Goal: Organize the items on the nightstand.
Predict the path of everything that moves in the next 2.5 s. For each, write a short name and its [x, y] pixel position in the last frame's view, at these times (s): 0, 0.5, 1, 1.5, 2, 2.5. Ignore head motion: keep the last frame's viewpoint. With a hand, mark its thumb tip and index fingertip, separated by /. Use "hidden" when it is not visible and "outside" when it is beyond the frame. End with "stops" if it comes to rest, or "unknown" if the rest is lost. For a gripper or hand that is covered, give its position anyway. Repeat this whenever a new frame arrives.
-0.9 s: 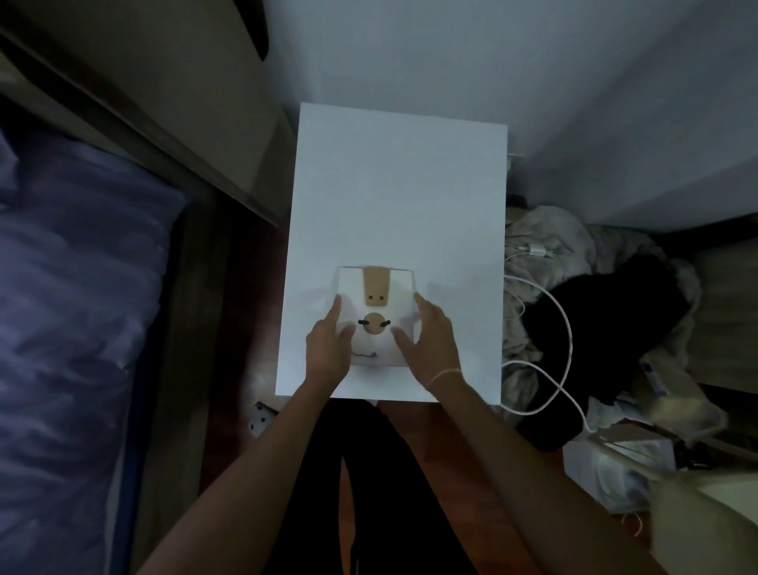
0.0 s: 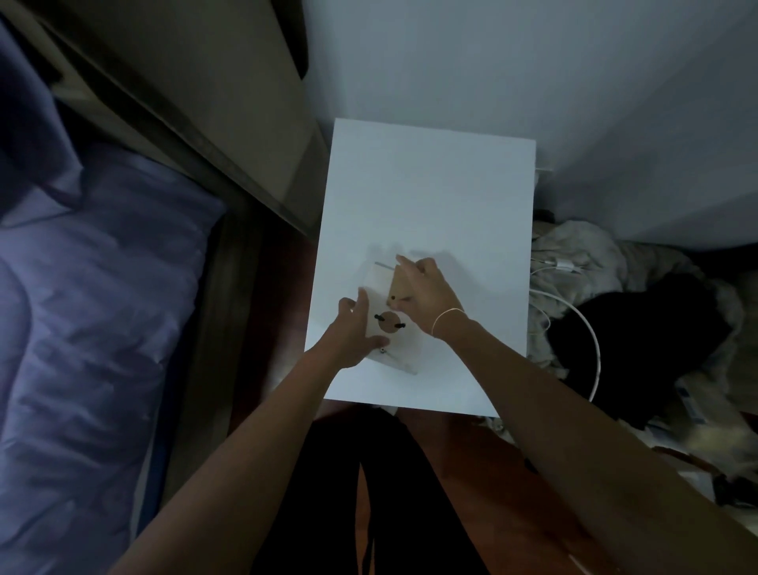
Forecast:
white picture frame with brown stand: [390, 319] [404, 319] [420, 286] [425, 246] [422, 248] [431, 147]
left hand: [390, 338]/[360, 283] [403, 335]/[367, 283] [395, 246]/[394, 269] [394, 234]/[409, 229] [399, 275]/[396, 233] [409, 186]/[408, 146]
right hand: [391, 304]/[400, 259] [450, 310]/[432, 274] [452, 303]/[446, 285] [456, 252]/[451, 244] [456, 283]/[457, 255] [449, 185]/[462, 161]

